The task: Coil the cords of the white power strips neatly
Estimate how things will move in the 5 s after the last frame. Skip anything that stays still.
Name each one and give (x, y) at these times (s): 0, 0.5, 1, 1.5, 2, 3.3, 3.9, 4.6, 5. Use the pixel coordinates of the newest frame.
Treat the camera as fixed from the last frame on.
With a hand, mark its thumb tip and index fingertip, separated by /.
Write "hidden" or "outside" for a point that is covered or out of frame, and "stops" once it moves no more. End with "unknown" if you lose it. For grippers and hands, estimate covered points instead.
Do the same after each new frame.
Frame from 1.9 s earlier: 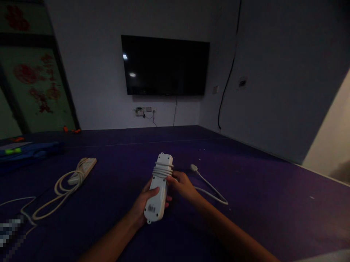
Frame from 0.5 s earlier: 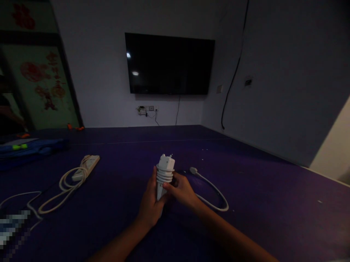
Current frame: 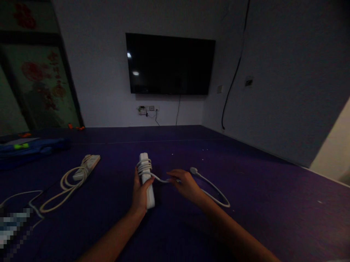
white power strip with blue sockets: (147, 179) (142, 177) (156, 183) (156, 182) (160, 185) (160, 184) (164, 188) (169, 180) (158, 175)
left hand: (153, 176)/(138, 166) (148, 174)/(134, 165) (161, 181)/(154, 169) (162, 183)/(148, 166) (166, 185)/(150, 167) (165, 184)/(155, 179) (164, 187)/(168, 183) (168, 200)/(164, 172) (164, 191)/(150, 167)
right hand: (170, 180)/(164, 176) (202, 165)/(193, 158) (214, 163)/(208, 159) (163, 186)/(165, 187) (170, 179)/(165, 177) (168, 176)/(173, 182) (170, 182)/(166, 178) (168, 176)/(173, 179) (170, 173)/(169, 175)

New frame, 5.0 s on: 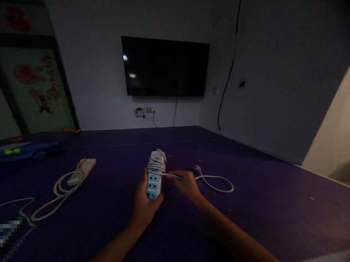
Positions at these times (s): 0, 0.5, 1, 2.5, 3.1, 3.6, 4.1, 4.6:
white power strip with blue sockets: (155, 177) (158, 178) (157, 179) (162, 182) (160, 179) (160, 182) (161, 182) (164, 180)
left hand: (162, 193)/(147, 169) (164, 194)/(154, 175) (162, 194)/(153, 173) (163, 196)/(157, 172) (162, 197)/(155, 171) (160, 197)/(154, 175) (160, 196)/(162, 177) (172, 206)/(155, 171)
right hand: (167, 175)/(166, 176) (171, 172)/(175, 181) (168, 174)/(164, 176) (169, 177)/(167, 172) (164, 181)/(166, 171) (167, 177)/(171, 166) (167, 177)/(166, 166) (166, 177)/(169, 165)

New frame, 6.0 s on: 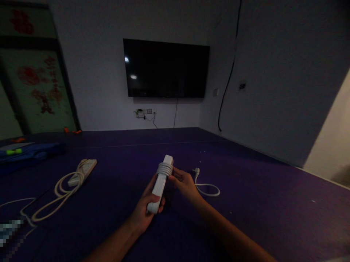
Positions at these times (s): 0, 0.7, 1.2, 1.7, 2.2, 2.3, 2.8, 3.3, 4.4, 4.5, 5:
left hand: (159, 198)/(157, 175) (157, 200)/(168, 183) (172, 206)/(154, 173) (169, 206)/(157, 174) (166, 203)/(149, 173) (166, 203)/(149, 173) (165, 203)/(153, 175) (163, 205)/(154, 175) (163, 202)/(151, 175) (164, 203)/(154, 177) (161, 205)/(169, 183)
right hand: (168, 177)/(167, 166) (169, 177)/(168, 180) (168, 177)/(169, 172) unknown

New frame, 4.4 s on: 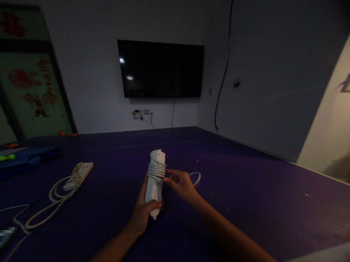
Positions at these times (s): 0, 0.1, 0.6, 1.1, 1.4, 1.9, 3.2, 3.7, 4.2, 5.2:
left hand: (160, 202)/(148, 176) (160, 203)/(150, 178) (157, 205)/(165, 183) (163, 194)/(162, 182) (159, 187)/(160, 187) (148, 181)/(161, 190) (149, 181)/(157, 181) (162, 194)/(148, 172) (160, 190)/(151, 174) (166, 199)/(149, 173)
right hand: (163, 179)/(163, 172) (164, 178)/(165, 174) (163, 179)/(164, 180) (163, 180)/(165, 178) (160, 185)/(164, 180) (163, 184)/(158, 177) (160, 189)/(156, 176) (156, 187)/(159, 170) (163, 184)/(166, 164) (158, 186)/(163, 185)

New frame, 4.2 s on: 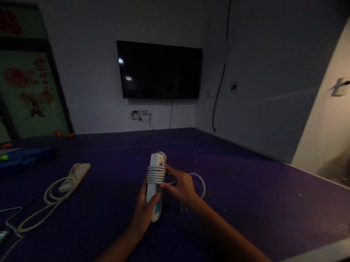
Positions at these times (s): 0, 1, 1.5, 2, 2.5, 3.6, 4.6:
white power strip with blue sockets: (155, 184) (157, 183) (148, 183) (150, 186) (150, 187) (151, 188) (150, 191)
left hand: (158, 191)/(150, 175) (164, 200)/(147, 173) (152, 193)/(144, 174) (148, 194)/(152, 189) (145, 189)/(156, 191) (147, 181)/(156, 188) (143, 179)/(160, 194)
right hand: (161, 185)/(164, 165) (156, 187)/(161, 185) (162, 180)/(158, 176) (160, 184)/(155, 181) (157, 185)/(153, 182) (158, 184)/(157, 180) (162, 192)/(153, 191)

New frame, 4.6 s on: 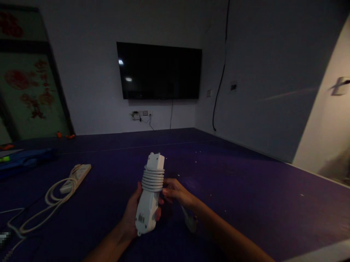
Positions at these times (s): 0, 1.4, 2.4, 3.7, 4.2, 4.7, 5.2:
white power strip with blue sockets: (151, 191) (153, 182) (156, 185) (208, 155) (218, 164) stops
left hand: (144, 180)/(160, 194) (159, 192)/(148, 175) (152, 188)/(159, 191) (148, 183)/(151, 180) (152, 186)/(154, 182) (157, 188)/(158, 183) (161, 194)/(163, 187)
right hand: (163, 193)/(153, 191) (159, 188)/(157, 172) (160, 185)/(158, 185) (204, 159)/(212, 151) (219, 165)/(217, 160) (207, 163)/(211, 158) (204, 164)/(206, 164)

